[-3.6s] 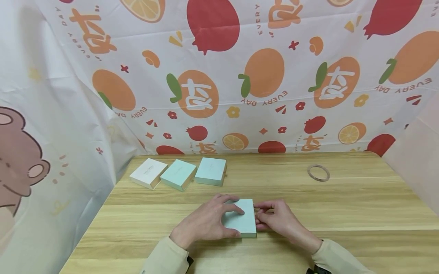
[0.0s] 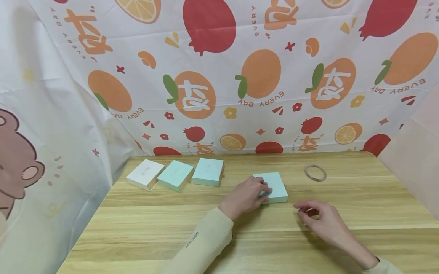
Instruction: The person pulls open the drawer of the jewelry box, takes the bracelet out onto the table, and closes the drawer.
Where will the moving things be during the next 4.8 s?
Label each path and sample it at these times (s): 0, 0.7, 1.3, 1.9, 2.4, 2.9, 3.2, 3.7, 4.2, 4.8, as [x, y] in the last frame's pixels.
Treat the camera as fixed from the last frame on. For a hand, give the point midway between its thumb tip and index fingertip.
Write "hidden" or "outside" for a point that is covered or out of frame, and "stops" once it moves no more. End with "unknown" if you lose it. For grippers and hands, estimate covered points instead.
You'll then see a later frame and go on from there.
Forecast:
mint green jewelry box: [271, 186] [276, 181] [285, 171] [288, 170] stops
mint green jewelry box: [208, 171] [208, 171] [208, 171] [208, 171] [208, 171] [208, 171] [209, 173] [212, 189] [216, 197] [215, 206]
left hand: [258, 197] [258, 191] [269, 180] [272, 178] [252, 178] [206, 184] [203, 184] [206, 200] [206, 203] [205, 213]
right hand: [286, 212] [293, 217] [293, 221] [294, 222] [295, 222] [293, 223] [294, 223] [293, 222] [289, 222] [284, 224]

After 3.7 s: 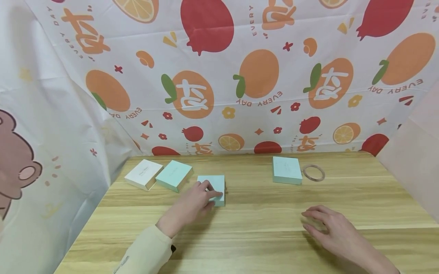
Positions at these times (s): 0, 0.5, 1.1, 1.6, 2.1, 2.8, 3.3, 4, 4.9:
mint green jewelry box: [211, 189] [214, 197] [213, 206] [214, 213] [214, 214] [217, 217] stops
left hand: [205, 200] [204, 203] [204, 213] [204, 222] [204, 223] [208, 225] stops
right hand: [291, 222] [287, 222] [282, 224] [272, 225] [241, 221] [221, 220] [221, 220] [222, 218] [226, 217]

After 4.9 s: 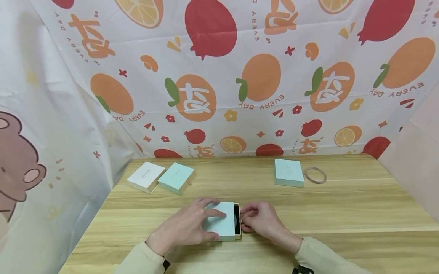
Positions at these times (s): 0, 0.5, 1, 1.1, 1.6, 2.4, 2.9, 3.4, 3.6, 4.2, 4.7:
black-lined jewelry box drawer: [237, 221] [239, 221] [240, 222] [240, 221] [241, 220] [243, 221] [245, 220] [247, 220] [248, 220] stops
right hand: [229, 219] [232, 216] [234, 213] [235, 213] [237, 214] [241, 215] [246, 213] [251, 214] [252, 214] [254, 212] [256, 213]

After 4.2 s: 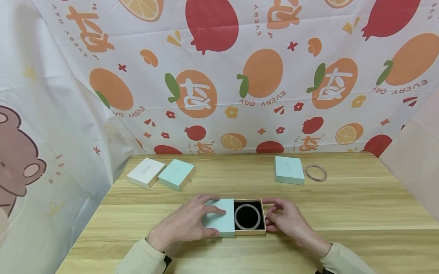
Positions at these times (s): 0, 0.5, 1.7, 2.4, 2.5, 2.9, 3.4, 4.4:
translucent bangle bracelet: [248, 217] [248, 217] [248, 217] [248, 217] [248, 217] [252, 214] [252, 214] [256, 211]

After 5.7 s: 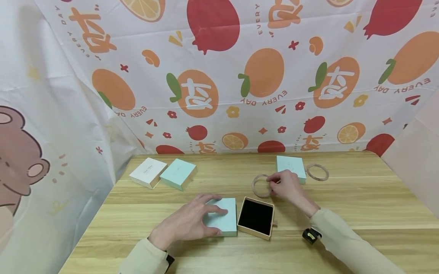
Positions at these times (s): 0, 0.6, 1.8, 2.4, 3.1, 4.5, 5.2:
translucent bangle bracelet: [263, 186] [259, 185] [263, 173] [265, 174] stops
right hand: [258, 183] [256, 187] [257, 184] [260, 186] [259, 192] [257, 215] [255, 213]

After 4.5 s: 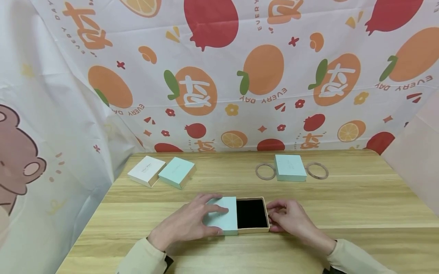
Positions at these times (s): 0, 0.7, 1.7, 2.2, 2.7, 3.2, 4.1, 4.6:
black-lined jewelry box drawer: [252, 215] [251, 214] [250, 215] [249, 215] [248, 215] [246, 216] [245, 215] [243, 216]
right hand: [256, 214] [254, 212] [253, 211] [251, 211] [248, 211] [246, 211] [242, 211] [239, 211]

